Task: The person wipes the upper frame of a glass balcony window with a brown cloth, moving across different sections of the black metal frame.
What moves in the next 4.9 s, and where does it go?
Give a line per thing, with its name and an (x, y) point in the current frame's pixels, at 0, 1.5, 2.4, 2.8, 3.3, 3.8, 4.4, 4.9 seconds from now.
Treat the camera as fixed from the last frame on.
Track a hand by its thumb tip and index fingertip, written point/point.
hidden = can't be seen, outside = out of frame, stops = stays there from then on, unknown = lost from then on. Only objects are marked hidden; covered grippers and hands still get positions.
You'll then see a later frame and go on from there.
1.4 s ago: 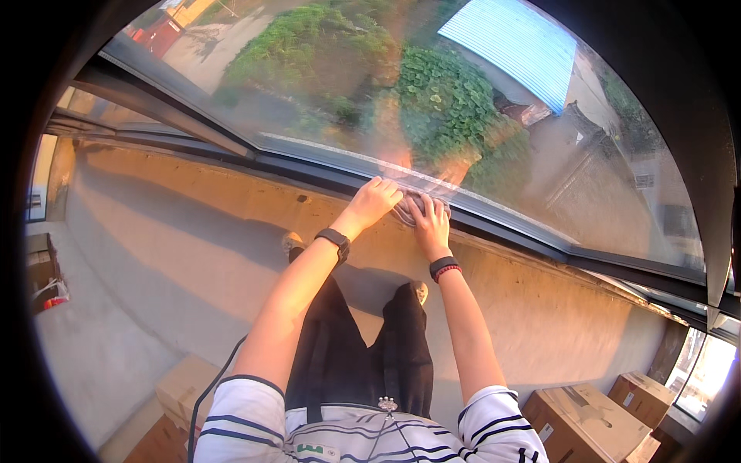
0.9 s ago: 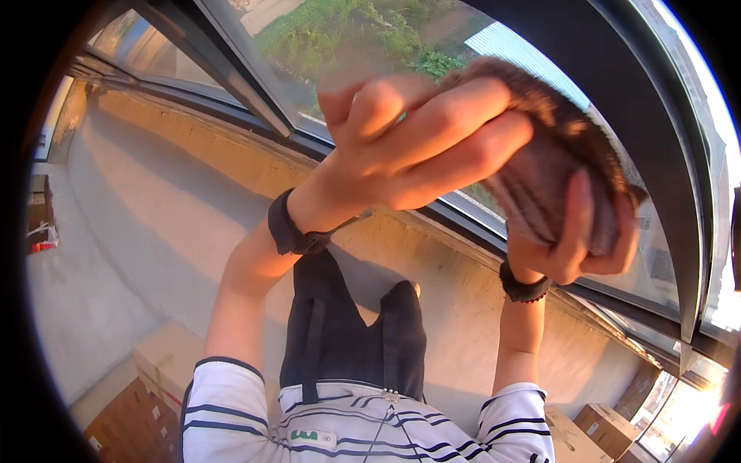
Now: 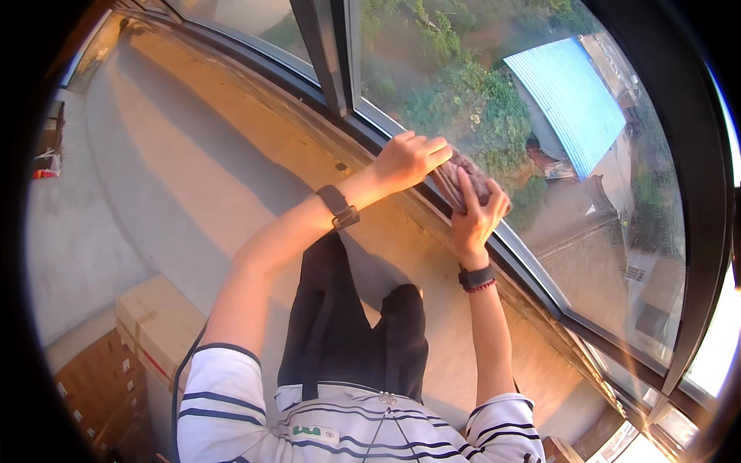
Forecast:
brown cloth: (461, 182) (514, 177) (400, 44) (383, 130) (393, 156) (493, 247) hidden hidden
left hand: (430, 159)/(441, 156) (466, 152)/(485, 150) (348, 34)/(348, 19) (350, 126)/(353, 118) (367, 157)/(369, 154) (469, 244)/(475, 239) (502, 399)/(500, 393) (419, 435)/(418, 428)
right hand: (469, 201)/(461, 172) (510, 212)/(509, 189) (394, 77)/(362, 63) (382, 152)/(361, 133) (404, 176)/(387, 160) (494, 261)/(489, 249) (492, 403)/(490, 397) (436, 401)/(434, 393)

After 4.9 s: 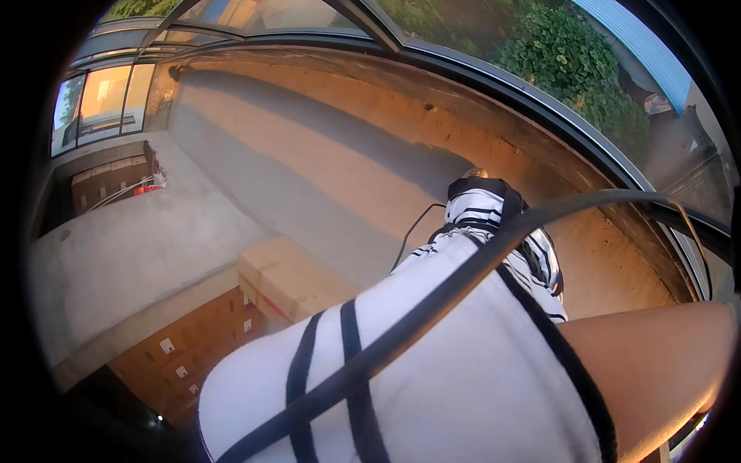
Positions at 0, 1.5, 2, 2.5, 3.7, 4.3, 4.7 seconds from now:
brown cloth: hidden hidden hidden (625, 366) (597, 250) (419, 178) (264, 153)
left hand: (512, 339)/(512, 333) (541, 358)/(541, 352) (631, 363)/(634, 357) (636, 346)/(645, 348) (583, 250)/(599, 242) (441, 194)/(387, 149) (281, 151)/(259, 145)
right hand: (532, 303)/(531, 297) (521, 303)/(520, 293) (527, 316)/(525, 303) (612, 369)/(631, 355) (592, 246)/(597, 229) (424, 179)/(401, 166) (266, 150)/(244, 159)

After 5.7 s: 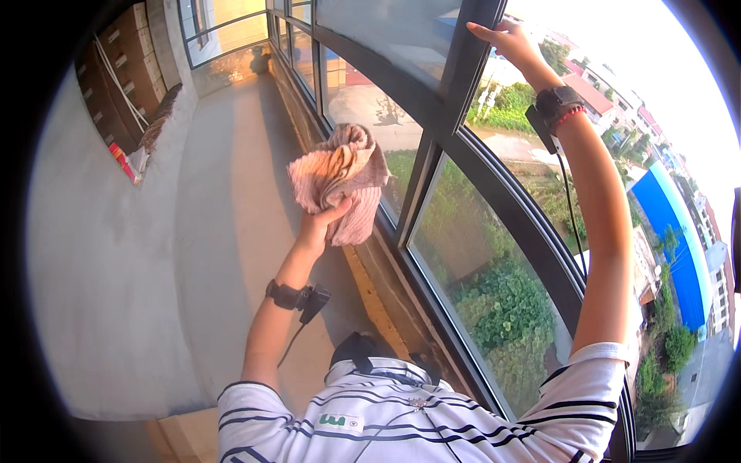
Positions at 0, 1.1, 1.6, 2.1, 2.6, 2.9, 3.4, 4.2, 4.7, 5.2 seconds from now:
brown cloth: (342, 183) (594, 400) outside outside outside outside hidden hidden hidden hidden
sliding mesh window screen with dark frame: (388, 35) (624, 242) (664, 342) (663, 330) (678, 420) stops
left hand: (348, 203)/(339, 179) (578, 383)/(617, 376) outside outside outside outside unknown
right hand: (468, 30)/(487, 40) (712, 328)/(711, 314) unknown

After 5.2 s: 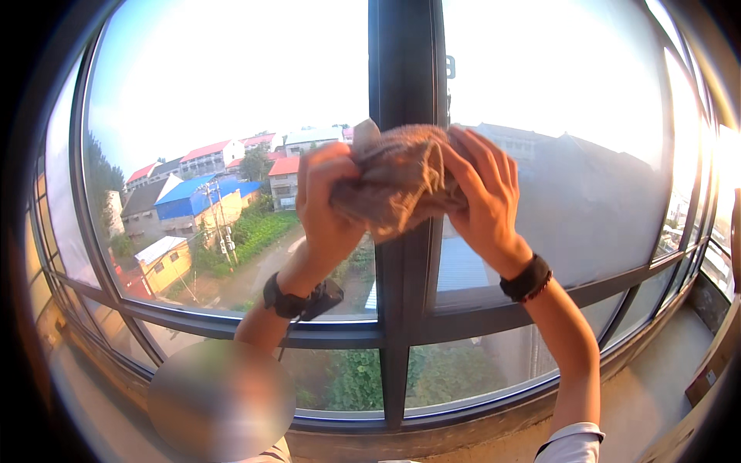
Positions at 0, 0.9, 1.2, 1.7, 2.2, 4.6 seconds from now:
brown cloth: (399, 179) (401, 198) (417, 332) (472, 322) (532, 317) hidden
left hand: (393, 182)/(355, 157) (394, 199)/(388, 172) (416, 338)/(403, 315) (480, 338)/(460, 317) (539, 323)/(526, 314) (663, 189)/(662, 185)
right hand: (441, 182)/(434, 138) (428, 211)/(420, 191) (432, 326)/(425, 318) (487, 317)/(480, 315) (543, 310)/(540, 309) (667, 193)/(669, 184)

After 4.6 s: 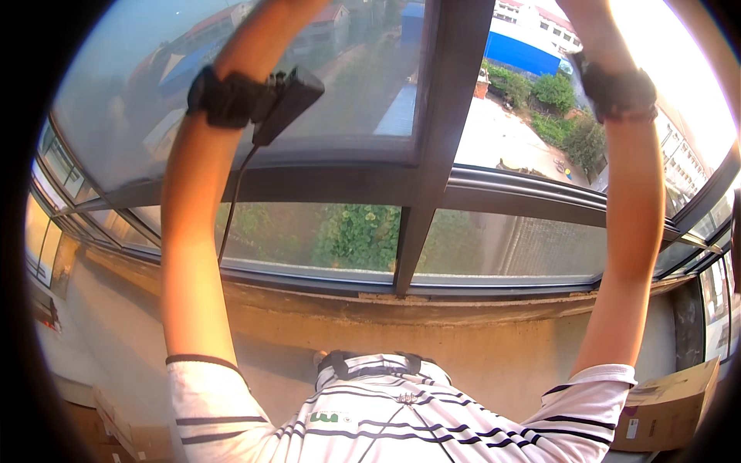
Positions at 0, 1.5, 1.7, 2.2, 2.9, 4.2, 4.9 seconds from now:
brown cloth: hidden (278, 213) (283, 215) (273, 220) (270, 218) (333, 288) (321, 232)
left hand: outside (261, 214)/(266, 219) (263, 217)/(267, 221) (256, 228)/(250, 218) (257, 217)/(250, 202) (320, 293)/(315, 269) (304, 242)/(302, 224)
right hand: outside (287, 218)/(284, 205) (282, 230)/(284, 212) (277, 233)/(270, 222) (278, 228)/(271, 209) (349, 289)/(343, 276) (328, 243)/(317, 241)

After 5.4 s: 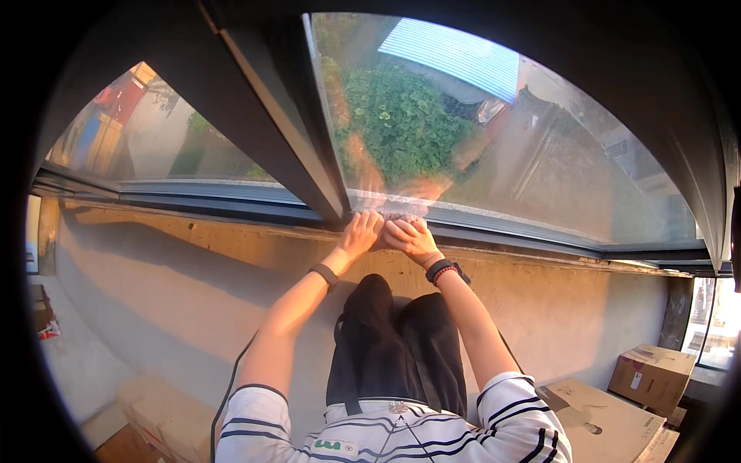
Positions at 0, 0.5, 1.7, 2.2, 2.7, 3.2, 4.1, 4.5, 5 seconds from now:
brown cloth: (394, 226) (506, 193) (491, 224) (591, 202) (494, 247) (624, 231) (524, 249) (634, 246) (602, 244)
left hand: (373, 221)/(373, 212) (462, 200)/(484, 177) (466, 219)/(478, 218) (553, 210)/(561, 187) (480, 239)/(491, 233) (603, 221)/(627, 215) (512, 247)/(517, 245) (624, 236)/(636, 234) (592, 244)/(603, 242)
right hand: (395, 236)/(385, 233) (521, 218)/(520, 194) (504, 237)/(507, 223) (606, 222)/(611, 228) (502, 249)/(503, 246) (623, 241)/(637, 234) (530, 251)/(534, 244) (633, 246)/(648, 244) (601, 243)/(610, 247)

